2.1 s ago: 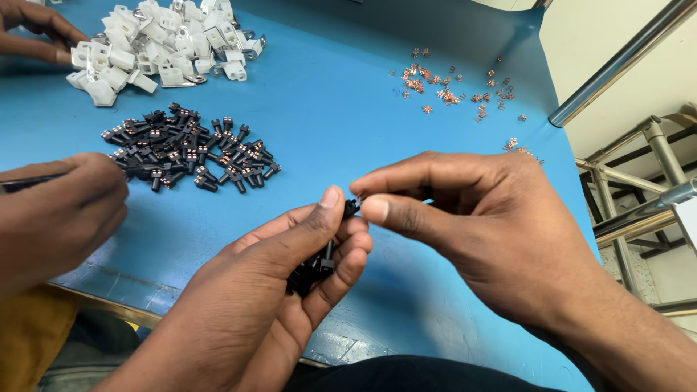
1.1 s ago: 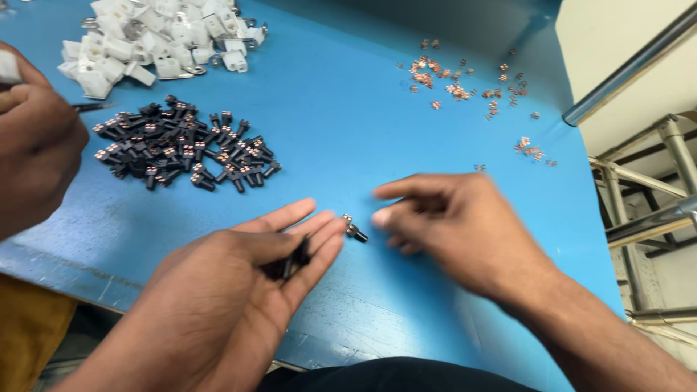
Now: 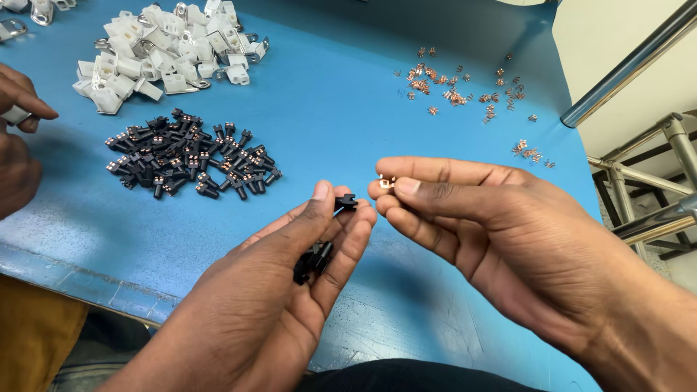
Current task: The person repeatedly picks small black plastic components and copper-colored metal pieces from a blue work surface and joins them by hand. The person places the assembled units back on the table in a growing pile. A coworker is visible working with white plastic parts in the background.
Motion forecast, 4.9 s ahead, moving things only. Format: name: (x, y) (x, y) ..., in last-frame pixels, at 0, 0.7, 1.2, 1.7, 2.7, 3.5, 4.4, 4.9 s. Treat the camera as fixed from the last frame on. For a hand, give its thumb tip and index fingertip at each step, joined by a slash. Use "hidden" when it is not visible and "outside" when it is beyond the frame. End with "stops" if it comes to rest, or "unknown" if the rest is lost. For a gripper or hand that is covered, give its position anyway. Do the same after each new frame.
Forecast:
handful of black plastic components: (313, 261) (310, 259) (314, 254) (314, 275) (293, 282) (321, 270) (316, 243) (329, 247)
small black plastic component: hidden hidden hidden hidden hidden (338, 216) (340, 197) (375, 171)
small copper contact clip: hidden hidden hidden hidden hidden (429, 214) (404, 188) (381, 164)
left hand: (316, 198)/(339, 209) (316, 187)/(348, 200) (322, 185)/(351, 193) (347, 211)/(371, 224) (275, 247)/(298, 255) (337, 210)/(354, 226) (319, 188)/(343, 196) (343, 167)/(376, 170)
right hand: (418, 176)/(390, 177) (367, 197)/(359, 187) (378, 195)/(368, 186) (387, 220)/(380, 214) (472, 209)/(483, 205) (443, 205)/(425, 209) (428, 193)/(406, 206) (406, 148)/(371, 161)

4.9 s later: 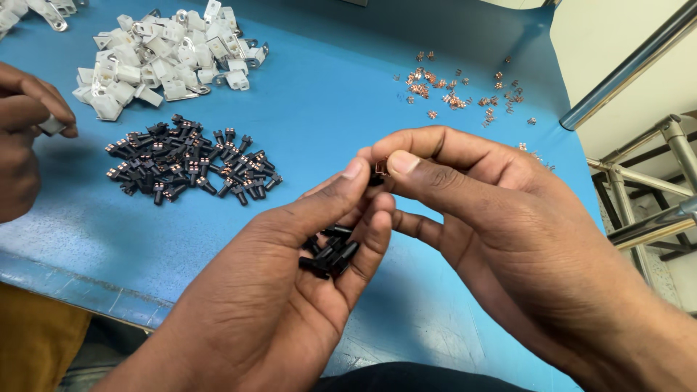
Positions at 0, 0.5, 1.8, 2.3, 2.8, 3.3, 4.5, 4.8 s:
handful of black plastic components: (329, 254) (308, 255) (319, 290) (325, 287) (324, 293) (321, 293) (326, 309) (327, 313)
small black plastic component: (375, 177) (359, 179) hidden hidden hidden hidden hidden hidden
small black plastic component: hidden hidden (364, 225) (378, 222) (380, 228) (374, 228) (387, 237) (367, 262)
small copper contact clip: hidden hidden (431, 196) (428, 232) (428, 232) (428, 232) hidden hidden
left hand: (343, 174)/(375, 176) (325, 180)/(349, 183) (336, 235)/(354, 235) (357, 226)/(371, 237) (352, 235)/(362, 239) (351, 237)/(361, 238) (374, 246)/(391, 241) (355, 282)/(360, 258)
right hand: (405, 155)/(371, 167) (379, 184)/(358, 168) (441, 210)/(446, 203) (458, 228)/(457, 223) (467, 249)/(462, 228) (456, 253)/(450, 240) (409, 252)/(404, 234) (428, 257)/(429, 247)

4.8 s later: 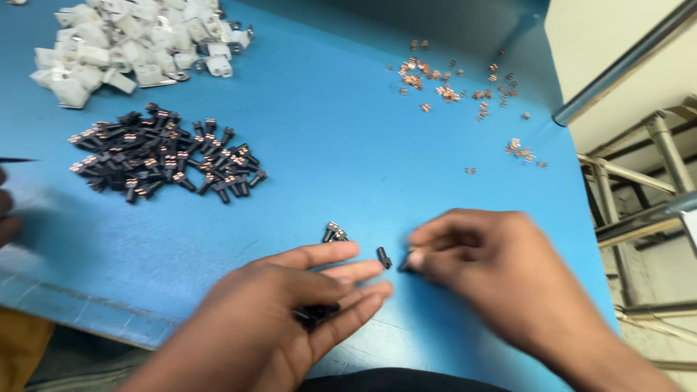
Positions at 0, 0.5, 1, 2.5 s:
handful of black plastic components: (315, 314) (309, 283) (302, 247) hidden
left hand: (343, 283)/(349, 256) (289, 195)/(314, 208) (302, 182)/(334, 203) (347, 218)/(338, 225)
right hand: (418, 256)/(419, 244) (420, 243)/(424, 232) (421, 251)/(426, 249) (429, 262)/(429, 266)

